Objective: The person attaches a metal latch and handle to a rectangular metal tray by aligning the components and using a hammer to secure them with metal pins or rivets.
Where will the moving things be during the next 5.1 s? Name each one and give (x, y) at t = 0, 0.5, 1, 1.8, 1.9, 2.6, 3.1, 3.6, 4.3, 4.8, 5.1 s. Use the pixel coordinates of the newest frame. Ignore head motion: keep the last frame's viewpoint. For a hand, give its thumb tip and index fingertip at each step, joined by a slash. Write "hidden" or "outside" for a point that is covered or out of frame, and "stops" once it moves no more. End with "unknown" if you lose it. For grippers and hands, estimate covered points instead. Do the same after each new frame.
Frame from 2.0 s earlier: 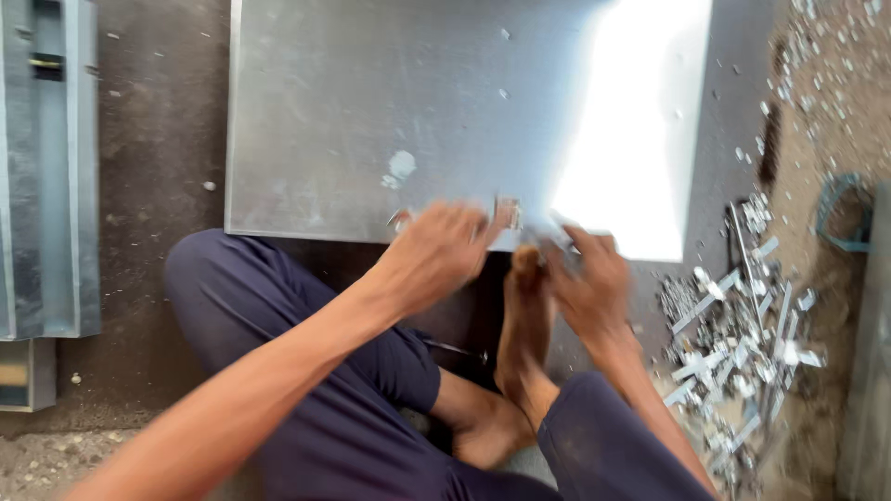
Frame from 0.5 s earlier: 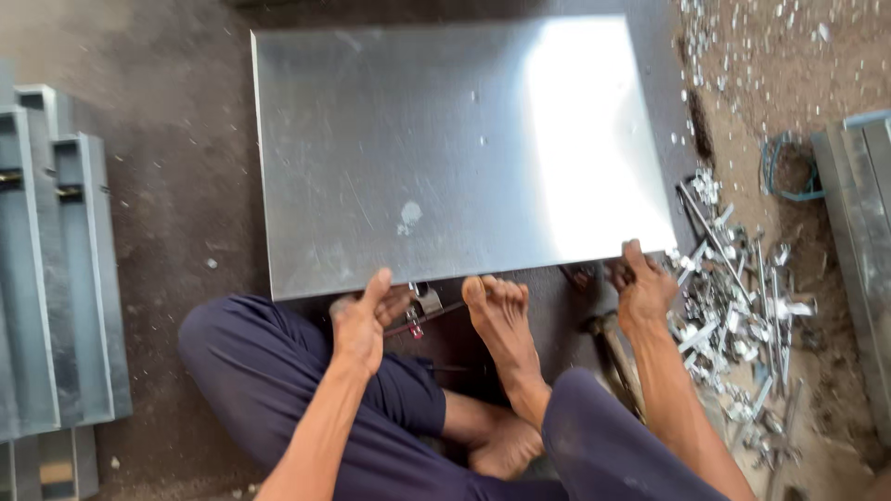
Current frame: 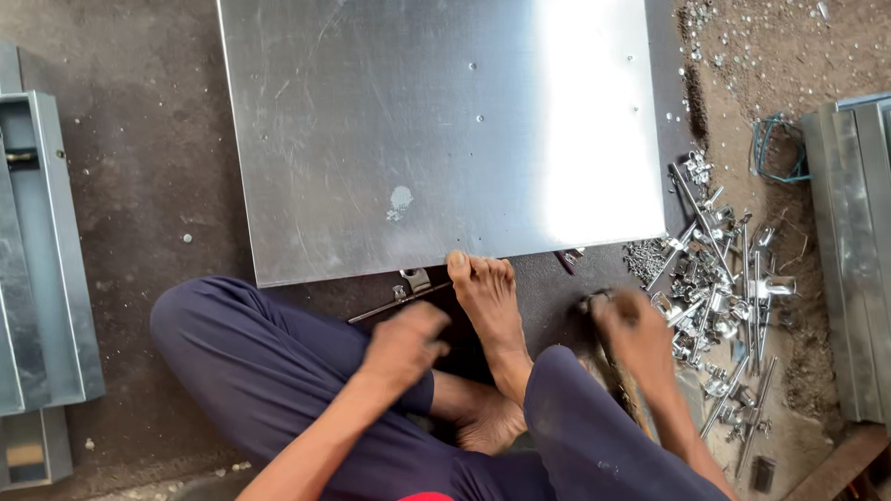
rectangular metal tray: (445, 104) (445, 104) (445, 104) (445, 104) (445, 104) (445, 104) (445, 104) (445, 104) (445, 104) (445, 104) (465, 124)
wooden-handled hammer: (615, 355) (626, 323) (592, 299) (602, 276) (618, 282) (613, 275) (686, 265) (597, 241) (721, 304) (612, 275) (689, 172)
steel punch: (425, 341) (460, 219) (472, 222) (492, 214) (494, 216) (458, 170) (524, 179) (525, 185) (535, 201) (540, 211) (288, 177)
left hand: (443, 348)/(442, 321) (464, 222)/(461, 214) (471, 230)/(467, 220) (488, 226)/(487, 217) (493, 227)/(489, 217) (477, 175)/(476, 168) (523, 196)/(522, 175) (521, 194)/(522, 184) (535, 214)/(536, 198) (536, 216)/(542, 208) (316, 184)/(299, 166)
right hand: (602, 307)/(618, 295) (622, 382)/(633, 352) (603, 343)/(595, 313) (628, 346)/(627, 315) (639, 343)/(634, 318) (622, 335)/(618, 314) (680, 332)/(677, 309) (633, 303)/(628, 289) (707, 348)/(703, 330) (634, 329)/(632, 316) (651, 235)/(667, 251)

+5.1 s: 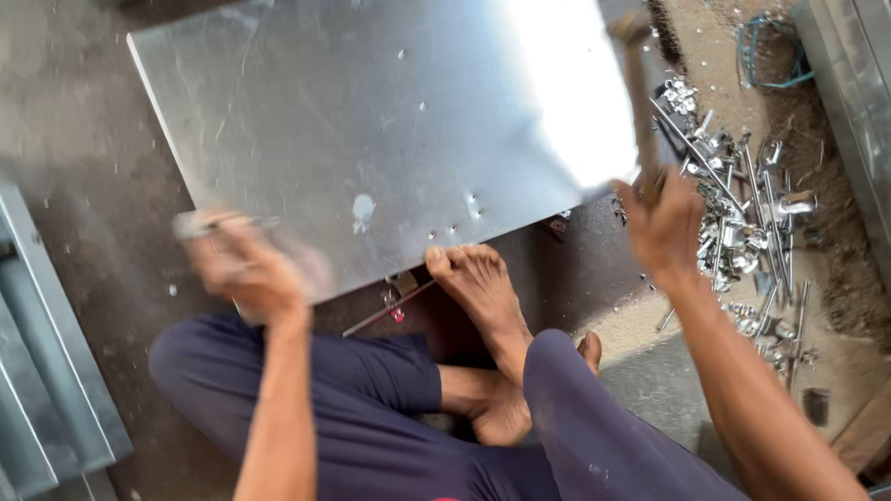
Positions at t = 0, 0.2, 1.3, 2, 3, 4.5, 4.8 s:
rectangular metal tray: (390, 118) (378, 116) (337, 145) stops
wooden-handled hammer: (642, 111) (640, 83) (547, 153) (477, 177) (582, 343) (551, 350) (551, 350)
steel punch: (209, 225) (186, 253) (385, 159) (403, 148) (359, 311) hidden hidden
metal rod latch with hasp: (393, 306) (393, 306) (393, 306) (393, 306) hidden (396, 318) (365, 333)
left hand: (240, 225)/(219, 211) (189, 248)/(201, 255) (388, 174)/(383, 161) (408, 164)/(409, 158) (375, 296)/(372, 282) (380, 337)/(377, 321) (315, 375)/(328, 338)
right hand: (617, 189)/(640, 200) (603, 168)/(645, 161) (561, 262)/(556, 226) (524, 258)/(525, 236) (610, 370)/(621, 343) (655, 178)/(664, 160) (675, 180)/(680, 177)

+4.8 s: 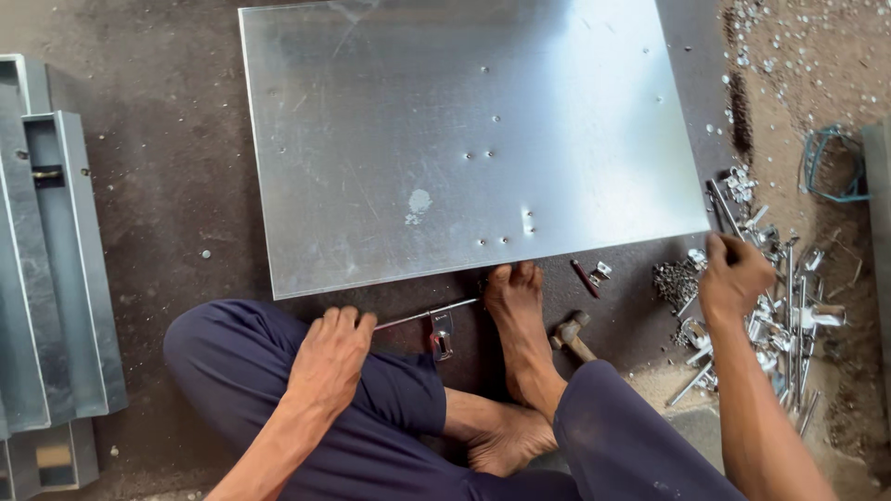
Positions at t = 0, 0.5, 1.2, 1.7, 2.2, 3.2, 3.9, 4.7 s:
metal rod latch with hasp: (425, 315) (406, 322) stops
small metal latch bracket: hidden hidden (462, 309) (494, 269) (493, 261) (499, 272) (506, 289) (497, 243)
left hand: (349, 350)/(369, 316) (434, 300)/(434, 290) (459, 334)/(456, 316) (493, 296)/(501, 283) (495, 293)/(493, 267) (495, 294)/(498, 275) (495, 304)/(502, 287) (477, 245)/(476, 238)
right hand: (714, 237)/(719, 235) (501, 295)/(505, 288) (533, 302)/(533, 294) (505, 287)/(506, 277) (507, 285)/(506, 278) (510, 297)/(512, 282) (516, 287)/(513, 275) (513, 242)/(512, 234)

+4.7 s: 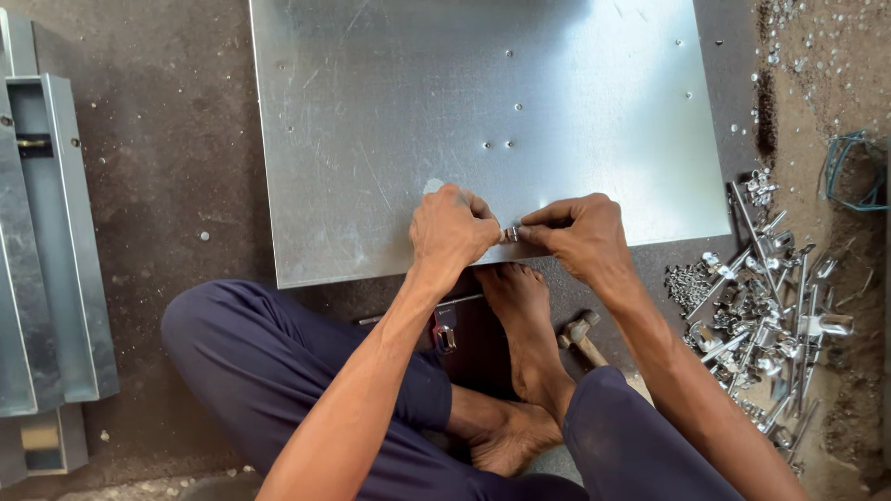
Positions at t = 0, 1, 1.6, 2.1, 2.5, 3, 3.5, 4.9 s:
rectangular metal tray: (487, 114) outside (496, 122) (488, 80) (481, 60) (505, 26) (430, 116) (433, 105)
wooden-handled hammer: (596, 358) (596, 358) (596, 358) (596, 358) (596, 358) (596, 358) (596, 358) (552, 277)
rectangular steel block: hidden (463, 296) (463, 296) (501, 281) (521, 274) (509, 243) hidden hidden
left hand: (489, 234)/(488, 227) (671, 442)/(685, 361) (383, 271)/(390, 275) (518, 227)/(521, 233) (508, 193)/(509, 193) (538, 127)/(518, 128) (464, 271)/(452, 276) (458, 269)/(447, 236)
right hand: (527, 234)/(525, 225) (688, 210)/(753, 198) (562, 239)/(555, 253) (585, 257)/(547, 232) (500, 280)/(527, 228) (481, 208)/(540, 168) (599, 260)/(609, 257) (589, 336)/(584, 340)

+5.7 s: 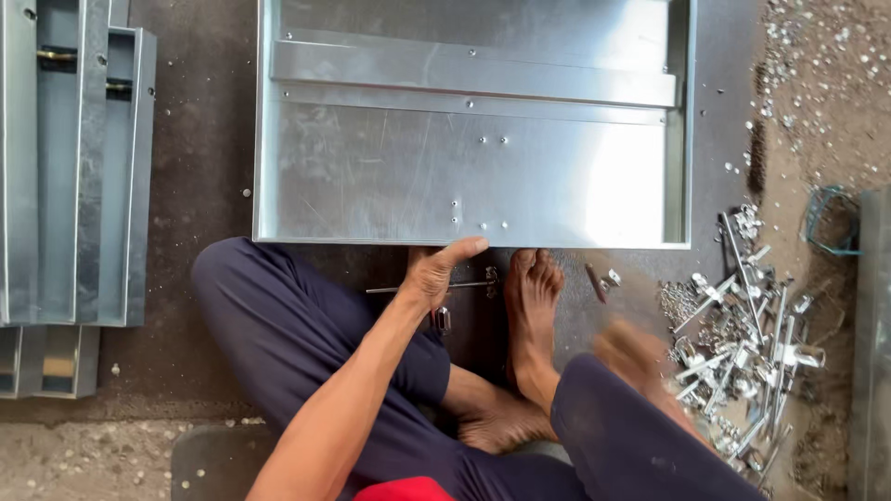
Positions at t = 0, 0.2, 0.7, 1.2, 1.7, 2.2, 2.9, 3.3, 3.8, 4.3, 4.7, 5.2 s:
rectangular metal tray: (473, 104) (485, 121) (507, 118) (541, 103) (543, 94) (556, 106) (560, 111) (560, 111) (560, 111) (560, 111) (560, 111) (575, 117)
wooden-handled hammer: (633, 306) (610, 239) (649, 209) (613, 272) (591, 271) (626, 315) (640, 333) stops
small metal latch bracket: (611, 278) (611, 278) (611, 278) (611, 278) (611, 278) (611, 278) (633, 302) (609, 293) (613, 281) (606, 286) (587, 295) (580, 268)
left hand: (478, 250)/(464, 219) (472, 247)/(466, 225) (504, 243)/(509, 257) (500, 240)/(485, 210) (495, 233)/(483, 208) (501, 233)/(466, 209) (633, 305)/(646, 300) (607, 300)/(613, 290) (609, 297)/(616, 277) (601, 298)/(610, 279) (577, 303)/(595, 242) (543, 223)/(555, 213)
right hand: (586, 340)/(589, 339) (588, 308)/(593, 331) (599, 255)/(615, 260) (611, 339)/(597, 342) (596, 332)/(595, 330) (606, 369)/(609, 371) (702, 310)/(703, 305) (692, 295)/(691, 294) (626, 303)/(625, 297) (617, 307)/(616, 297) (592, 306)/(593, 294) (599, 276)/(596, 257)

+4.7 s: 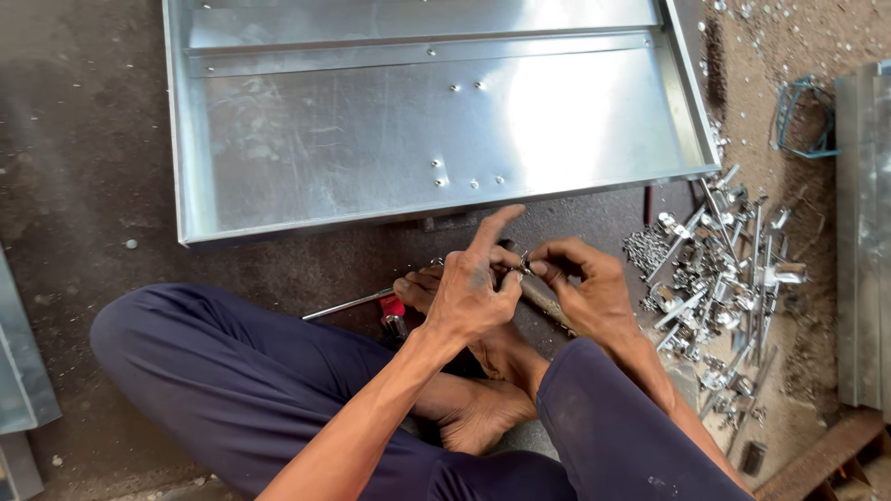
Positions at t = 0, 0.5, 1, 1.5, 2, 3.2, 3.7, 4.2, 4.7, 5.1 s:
rectangular metal tray: (432, 53) (457, 60) outside outside outside (416, 102) (406, 109) (415, 118) (431, 123) (427, 119)
wooden-handled hammer: (543, 302) (543, 302) (543, 302) (543, 302) (543, 302) (543, 302) (535, 316) (572, 337) (517, 285) (491, 291)
small metal latch bracket: (525, 262) (511, 241) outside outside hidden hidden hidden hidden hidden hidden
left hand: (514, 276)/(518, 204) (449, 198)/(462, 184) outside outside outside (422, 257)/(425, 251) (428, 276)/(424, 262) (423, 276)/(423, 272) (429, 283)/(427, 273) (426, 286)/(428, 285)
right hand: (535, 270)/(535, 256) (528, 244)/(522, 220) outside outside outside (551, 224)/(565, 210) (570, 347)/(575, 314) (631, 374)/(625, 360) (536, 331)/(536, 319) (540, 329)/(546, 325)

